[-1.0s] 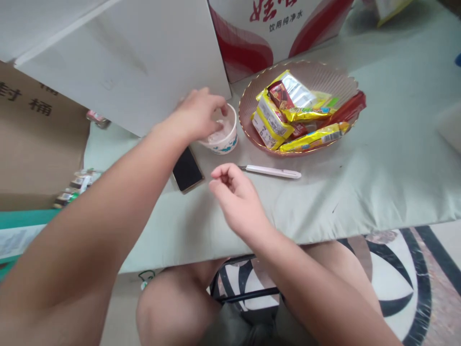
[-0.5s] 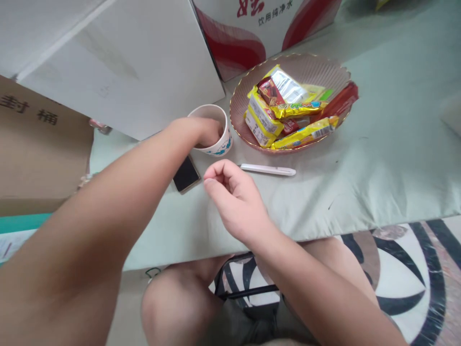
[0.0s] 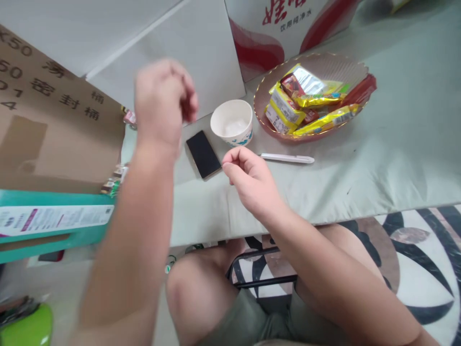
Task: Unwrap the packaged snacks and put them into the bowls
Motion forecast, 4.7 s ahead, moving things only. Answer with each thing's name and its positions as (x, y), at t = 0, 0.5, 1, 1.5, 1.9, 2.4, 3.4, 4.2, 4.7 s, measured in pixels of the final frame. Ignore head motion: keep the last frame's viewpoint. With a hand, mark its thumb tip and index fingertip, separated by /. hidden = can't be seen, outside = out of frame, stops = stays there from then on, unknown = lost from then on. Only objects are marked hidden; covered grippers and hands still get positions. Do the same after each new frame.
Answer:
green-edged cracker packets: (141, 205) (141, 205) (138, 213) (147, 196) (219, 169) (227, 160) (180, 171) (237, 195) (235, 192)
clear plastic wrap sheet: (141, 205) (141, 205) (138, 213) (146, 195) (219, 169) (227, 160) (181, 169) (231, 186) (206, 188)
white utility knife: (287, 159) (287, 159) (287, 159) (287, 159) (287, 159) (272, 161) (228, 202) (278, 169) (278, 169)
left hand: (190, 97)/(193, 98) (163, 183)/(159, 194) (163, 184)/(158, 191) (189, 174)/(201, 184) (215, 168)/(218, 160) (223, 159)/(223, 148) (167, 169)/(178, 163) (223, 192)/(223, 188) (190, 192)/(183, 189)
right hand: (224, 167)/(225, 169) (203, 211)/(201, 208) (144, 225)/(135, 217) (131, 227)/(127, 188) (226, 196)/(224, 171) (269, 163)/(267, 160) (224, 204)/(235, 216) (237, 193)/(235, 183) (253, 185)/(251, 182)

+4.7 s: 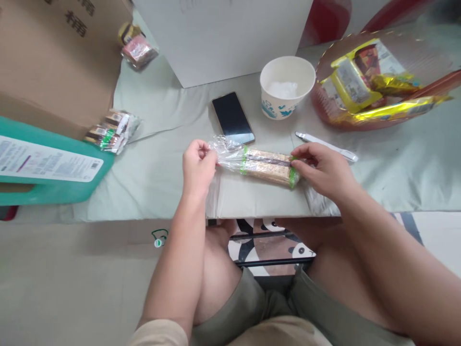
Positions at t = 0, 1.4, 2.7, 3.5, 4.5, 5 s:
green-edged cracker packets: (268, 166) (269, 170) (276, 174) (274, 174) (270, 171) (325, 117)
clear plastic wrap sheet: (234, 157) (245, 171) (263, 197) (260, 204) (244, 186) (263, 172)
left hand: (213, 157)/(208, 152) (227, 163)/(229, 171) (251, 198)/(245, 187) (252, 190)/(243, 190) (226, 154)/(223, 160) (221, 149)/(219, 152)
right hand: (294, 162)/(289, 158) (294, 174)/(289, 175) (284, 204)/(279, 202) (277, 197)/(263, 170) (272, 183)/(259, 162) unknown

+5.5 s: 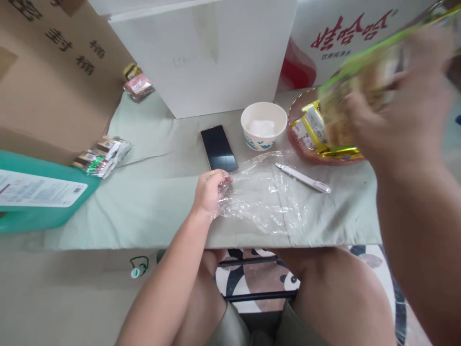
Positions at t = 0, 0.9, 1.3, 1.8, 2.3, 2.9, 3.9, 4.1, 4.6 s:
green-edged cracker packets: (367, 86) (317, 133) stops
clear plastic wrap sheet: (263, 195) (219, 210) (234, 199) (245, 188) (234, 187) (238, 192) (233, 193) (235, 193) (240, 194)
left hand: (227, 177)/(229, 179) (177, 195)/(172, 208) (191, 172)/(189, 178) (197, 179)/(204, 182) (201, 174)/(199, 171) (192, 183)/(181, 187) (182, 173)/(175, 175) (183, 172)/(175, 176) (186, 178)/(181, 181)
right hand: (348, 94)/(361, 66) (253, 191)/(259, 170) (272, 172)/(279, 179) (293, 165)/(296, 173) unknown

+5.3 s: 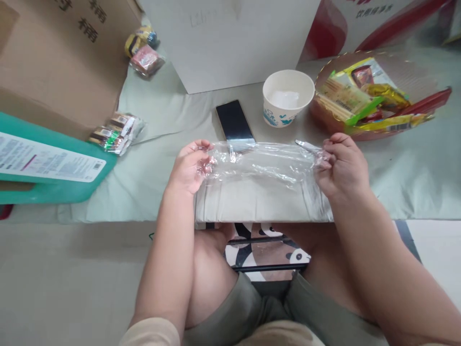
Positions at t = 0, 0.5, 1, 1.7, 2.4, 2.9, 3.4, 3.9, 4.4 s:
clear plastic wrap sheet: (265, 164) (262, 185) (273, 208) (270, 166) (255, 169) (255, 177) (260, 193) (248, 194) (255, 182)
left hand: (209, 159)/(207, 146) (217, 173)/(225, 157) (232, 193)/(247, 176) (241, 148)/(244, 152) (242, 156)/(240, 154) (244, 161)/(245, 161) (244, 170)/(245, 168) (230, 141)/(241, 163) (234, 164)/(236, 150)
right hand: (321, 150)/(335, 140) (302, 148)/(310, 140) (266, 191)/(258, 176) (277, 156)/(266, 163) (268, 155)/(267, 168) (271, 157)/(271, 159) (282, 160)/(279, 162) (276, 157)/(275, 172) (276, 163)/(280, 162)

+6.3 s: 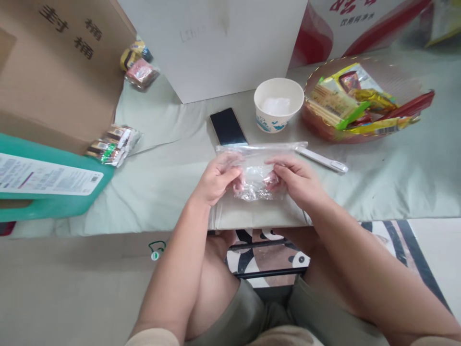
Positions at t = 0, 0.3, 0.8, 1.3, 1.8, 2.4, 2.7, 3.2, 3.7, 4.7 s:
clear plastic wrap sheet: (258, 171) (258, 180) (253, 172) (262, 176) (264, 151) (294, 98) (288, 99) (279, 101) stops
plastic-wrapped brown and white snack pack: (124, 136) (124, 136) (124, 136) (124, 136) (124, 136) (124, 136) (124, 136) (124, 136) (124, 136) (244, 159)
left hand: (248, 170)/(243, 162) (234, 164)/(230, 166) (237, 167)/(231, 156) (258, 167)/(257, 156) (258, 155)/(243, 153) (276, 103)/(288, 101) (275, 109)/(284, 106) (231, 179)/(233, 184) (174, 160)/(171, 165) (217, 150)/(219, 147)
right hand: (267, 168)/(264, 167) (279, 168)/(278, 168) (262, 172)/(274, 170) (260, 174)/(262, 167) (277, 156)/(281, 153) (285, 158)/(283, 154) (286, 157)/(282, 150) (266, 177)/(261, 176) (210, 167)/(207, 168) (249, 148)/(240, 153)

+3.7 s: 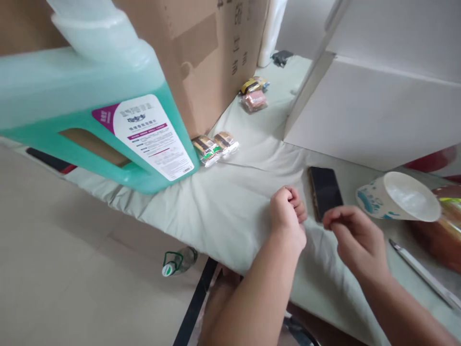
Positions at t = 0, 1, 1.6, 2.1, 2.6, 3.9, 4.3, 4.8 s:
white utility knife: (425, 273) (425, 273) (425, 273) (425, 273) (425, 273) (433, 287) (414, 273) (427, 264)
plastic-wrapped brown and white snack pack: (225, 144) (381, 241) (392, 247) (381, 240) (378, 238) (396, 241) (393, 237) (395, 253)
left hand: (298, 198)/(291, 201) (368, 220)/(355, 212) (441, 249)/(400, 231) (413, 252)/(384, 224) (421, 259)/(387, 215) (421, 269)/(405, 232) (435, 266)/(406, 226) (426, 273)/(395, 238)
right hand: (325, 223)/(323, 223) (393, 234)/(368, 228) (412, 258)/(387, 245) (397, 261)/(405, 250) (389, 258)/(399, 250) (427, 267)/(407, 286) (411, 266)/(404, 289) (419, 260)/(408, 253)

